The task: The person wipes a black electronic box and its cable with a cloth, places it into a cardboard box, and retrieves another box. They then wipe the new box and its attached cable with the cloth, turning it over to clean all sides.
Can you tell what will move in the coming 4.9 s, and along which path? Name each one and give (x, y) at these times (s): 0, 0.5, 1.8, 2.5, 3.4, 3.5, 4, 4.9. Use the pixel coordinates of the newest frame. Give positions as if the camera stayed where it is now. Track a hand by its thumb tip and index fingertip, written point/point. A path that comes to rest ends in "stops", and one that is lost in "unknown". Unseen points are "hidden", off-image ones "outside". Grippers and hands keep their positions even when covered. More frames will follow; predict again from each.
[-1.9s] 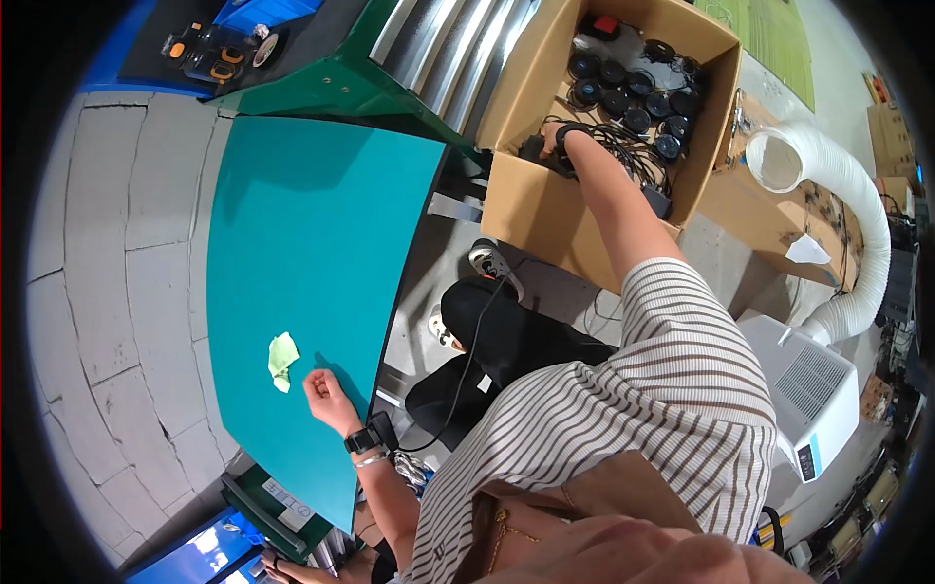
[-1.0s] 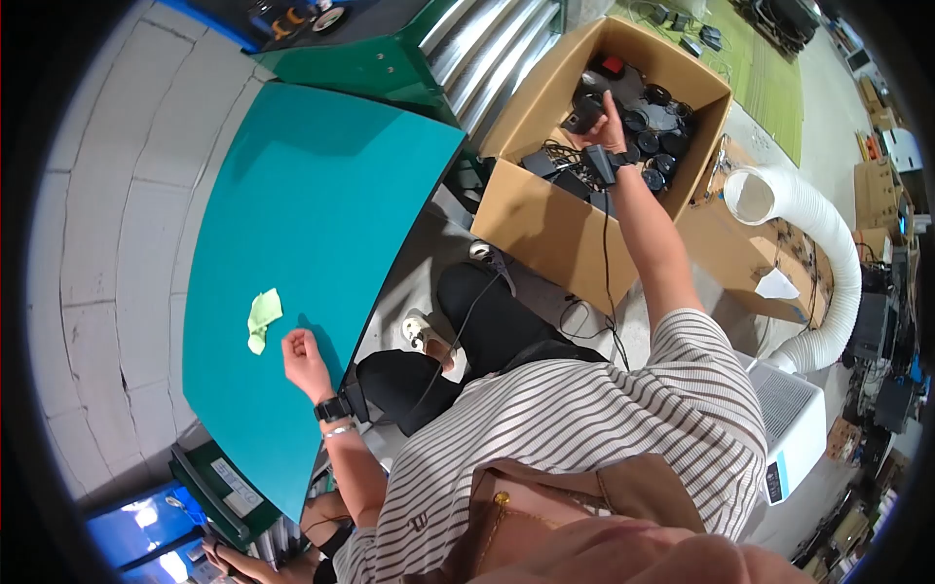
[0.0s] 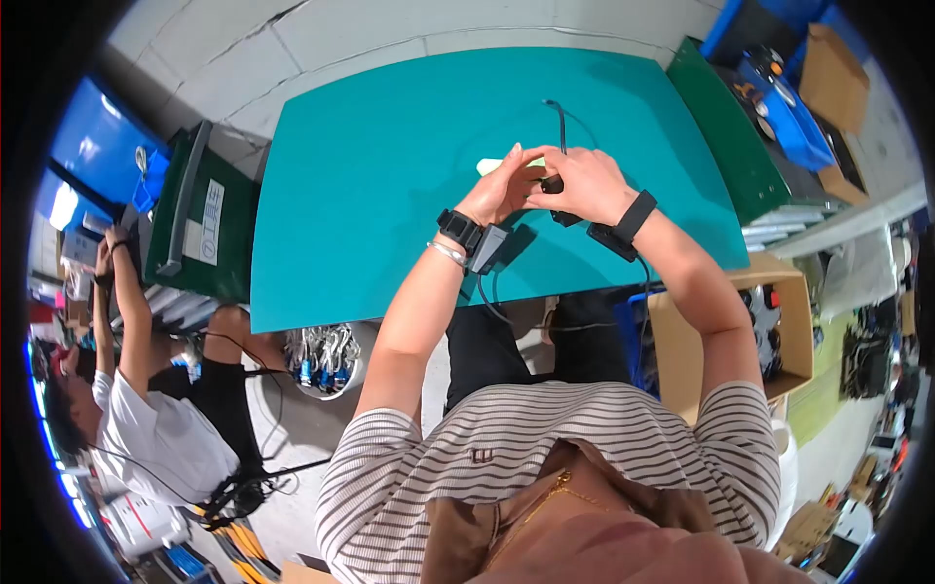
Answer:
black electronic box with attached cable: (561, 197) (527, 177) (531, 140) (533, 140) (524, 144) stops
left hand: (519, 142)/(553, 153) (511, 148)/(521, 148) (525, 154)/(517, 134) (520, 149)/(520, 143) (513, 143)/(508, 135) (513, 144)/(508, 136) (519, 150)/(505, 126) (495, 136)/(509, 137)
right hand: (534, 200)/(547, 166) (519, 142)/(506, 130) (538, 145)/(538, 118) (534, 146)/(538, 120) (525, 150)/(533, 127) (529, 146)/(532, 127) (550, 131)/(538, 123) (543, 138)/(533, 126)

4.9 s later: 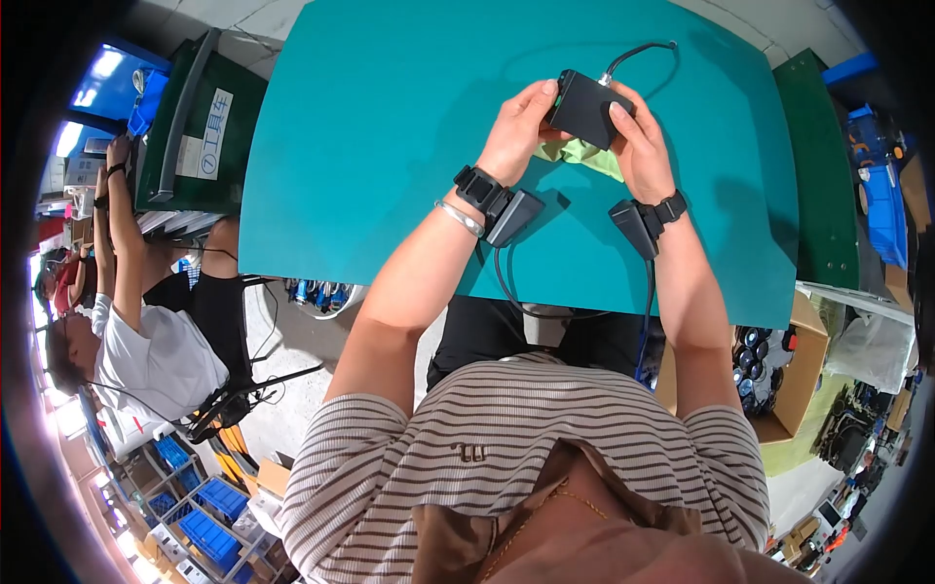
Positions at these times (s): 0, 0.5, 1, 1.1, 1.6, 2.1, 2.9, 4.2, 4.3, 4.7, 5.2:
black electronic box with attached cable: (590, 109) (602, 109) (608, 112) (607, 112) (609, 118) (593, 166) (644, 115) (648, 98) (644, 99) (640, 100) (632, 101)
left hand: (551, 86)/(570, 88) (583, 112)/(584, 91) (601, 136)/(590, 89) (598, 131)/(588, 90) (606, 138)/(598, 90) (583, 111)/(588, 94) (478, 52)/(493, 44) (541, 85)/(562, 74) (540, 82)/(559, 75) (517, 72)/(547, 67) (508, 65)/(534, 68)
right hand: (615, 105)/(604, 83) (635, 96)/(611, 73) (643, 92)/(616, 73) (641, 91)/(615, 76) (639, 92)/(613, 82) (589, 122)/(573, 119) (666, 100)/(631, 91) (663, 90)/(649, 89) (661, 90)/(647, 89) (658, 91)/(644, 85) (652, 91)/(635, 79)

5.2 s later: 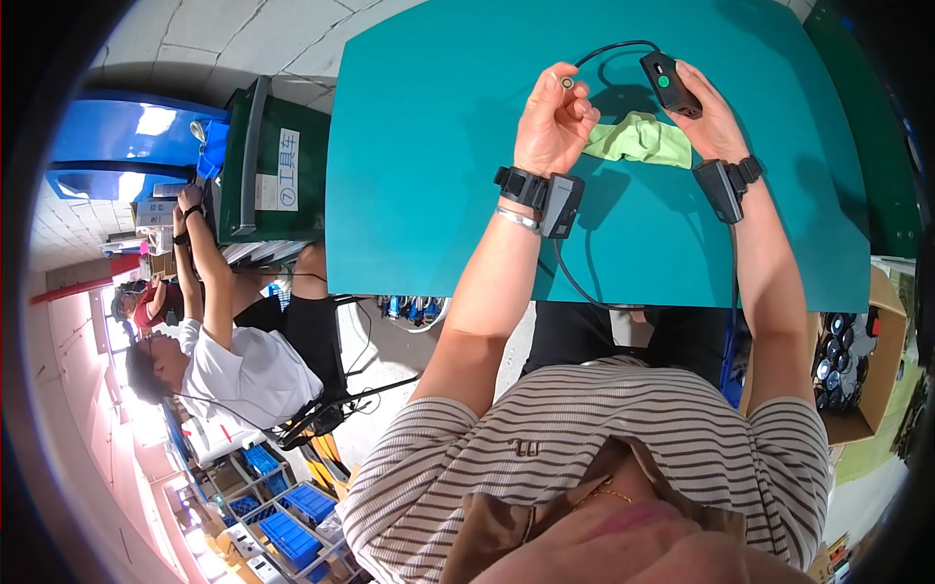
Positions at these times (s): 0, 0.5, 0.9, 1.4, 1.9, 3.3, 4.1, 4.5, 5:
black electronic box with attached cable: (671, 85) (669, 86) (670, 83) (671, 82) (671, 82) (671, 88) (661, 98) (657, 102) (653, 108)
left hand: (541, 72)/(568, 70) (552, 71)/(570, 73) (528, 66)/(550, 59) (555, 71)/(561, 49) (564, 77)/(571, 56) (602, 93)/(593, 76) (522, 72)/(551, 61) (520, 72)/(545, 72) (514, 64)/(532, 94)

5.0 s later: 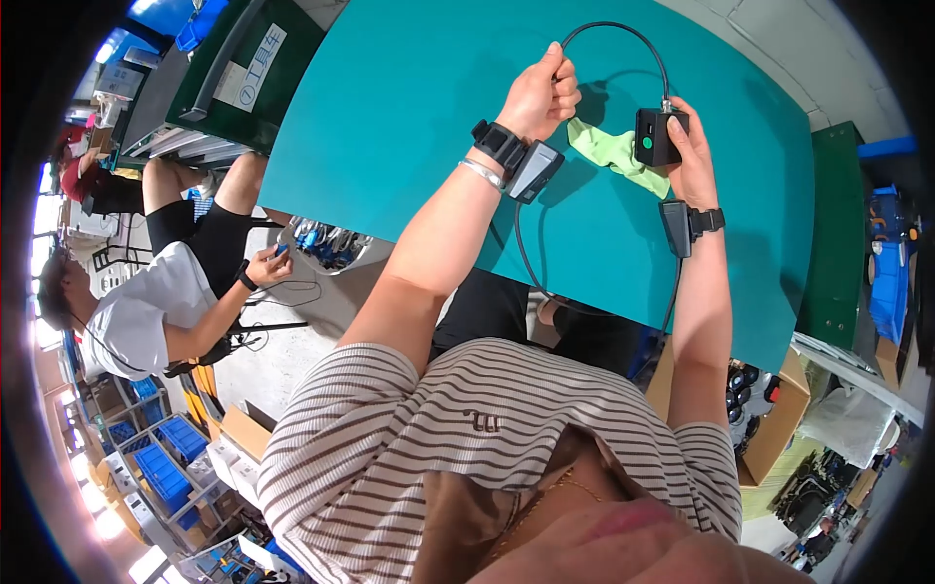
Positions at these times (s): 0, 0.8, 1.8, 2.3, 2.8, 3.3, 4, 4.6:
black electronic box with attached cable: (659, 137) (652, 144) (649, 142) (647, 139) (647, 136) (644, 131) (631, 99) (644, 108)
left hand: (555, 45)/(558, 78) (573, 54)/(600, 78) (554, 43)/(582, 85) (605, 84)/(598, 95) (622, 105)/(621, 109) (638, 131)/(631, 118) (616, 85)/(603, 94) (557, 46)/(594, 59)
right hand: (672, 119)/(666, 101) (662, 122)/(659, 98) (658, 123)/(658, 99) (655, 121)/(654, 99) (658, 120)/(655, 100) (649, 121)/(660, 98) (659, 123)/(641, 106) (659, 119)/(650, 112)

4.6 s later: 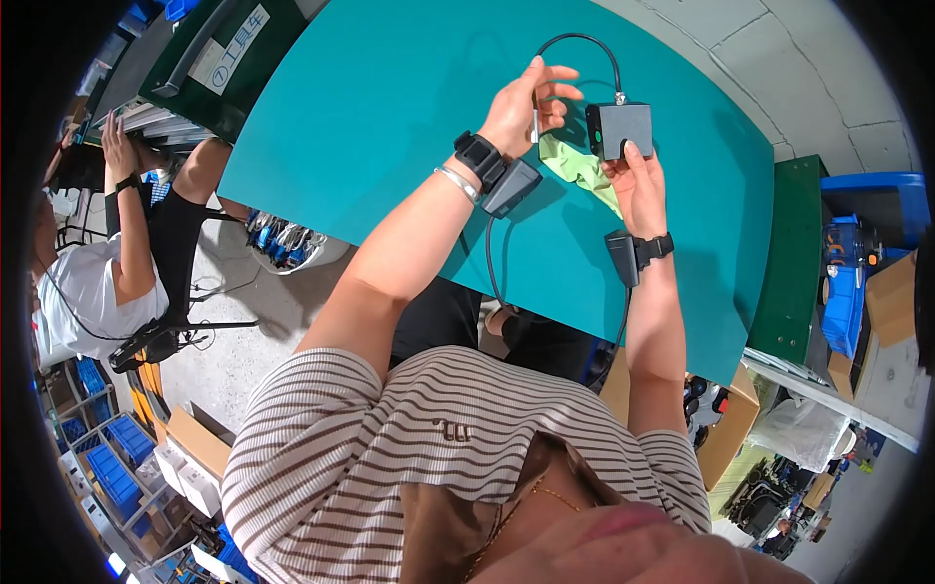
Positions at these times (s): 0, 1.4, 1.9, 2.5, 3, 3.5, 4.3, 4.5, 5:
black electronic box with attached cable: (619, 131) (643, 141) (622, 140) (595, 145) (596, 146) (590, 147) (608, 142) (615, 139) (606, 133)
left hand: (545, 63)/(578, 80) (535, 54)/(585, 77) (545, 59)/(579, 66) (553, 76)/(562, 56) (560, 78)/(557, 59) (558, 85)/(554, 67) (573, 84)/(583, 66) (584, 96)/(594, 77) (590, 105)/(602, 113)
right hand: (633, 143)/(624, 135) (662, 148)/(645, 141) (641, 147)/(636, 124) (599, 158)/(607, 144) (593, 157)/(609, 150) (587, 159)/(602, 149) (607, 152)/(622, 136) (614, 148)/(628, 132) (611, 155)/(627, 133)

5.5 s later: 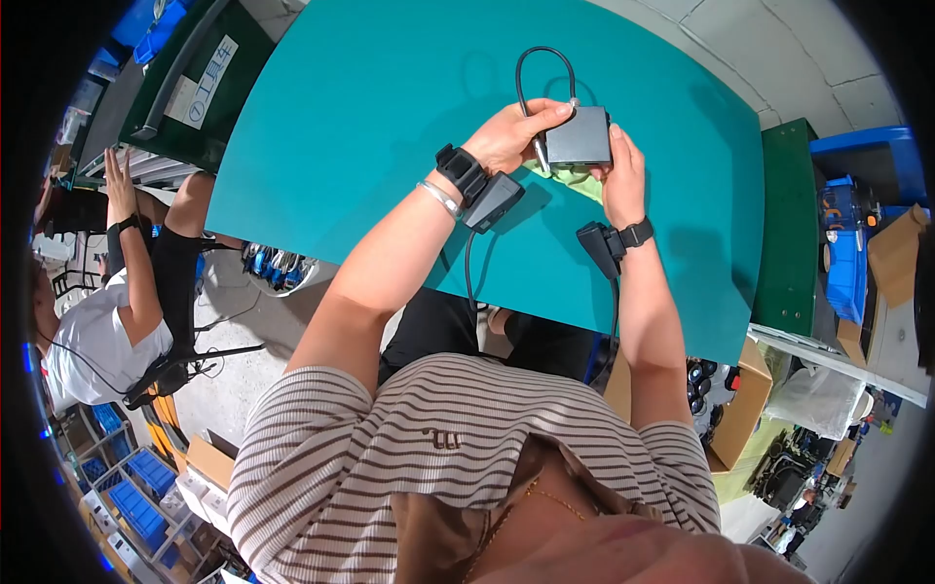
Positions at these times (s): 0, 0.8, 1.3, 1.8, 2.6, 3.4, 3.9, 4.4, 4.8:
left hand: (566, 105)/(576, 115) (571, 116)/(578, 123) (568, 108)/(577, 125) (564, 103)/(571, 121) (559, 101)/(570, 116) (559, 104)/(569, 113) (556, 102)/(567, 110) (539, 81)/(564, 98) (538, 78)/(570, 97)
right hand: (618, 126)/(592, 137) (625, 126)/(600, 119) (628, 125)/(591, 115) (623, 129)/(595, 109) (573, 140)/(597, 103) (568, 140)/(594, 101) (565, 142)/(593, 103) (568, 144)/(604, 97) (573, 143)/(607, 99)

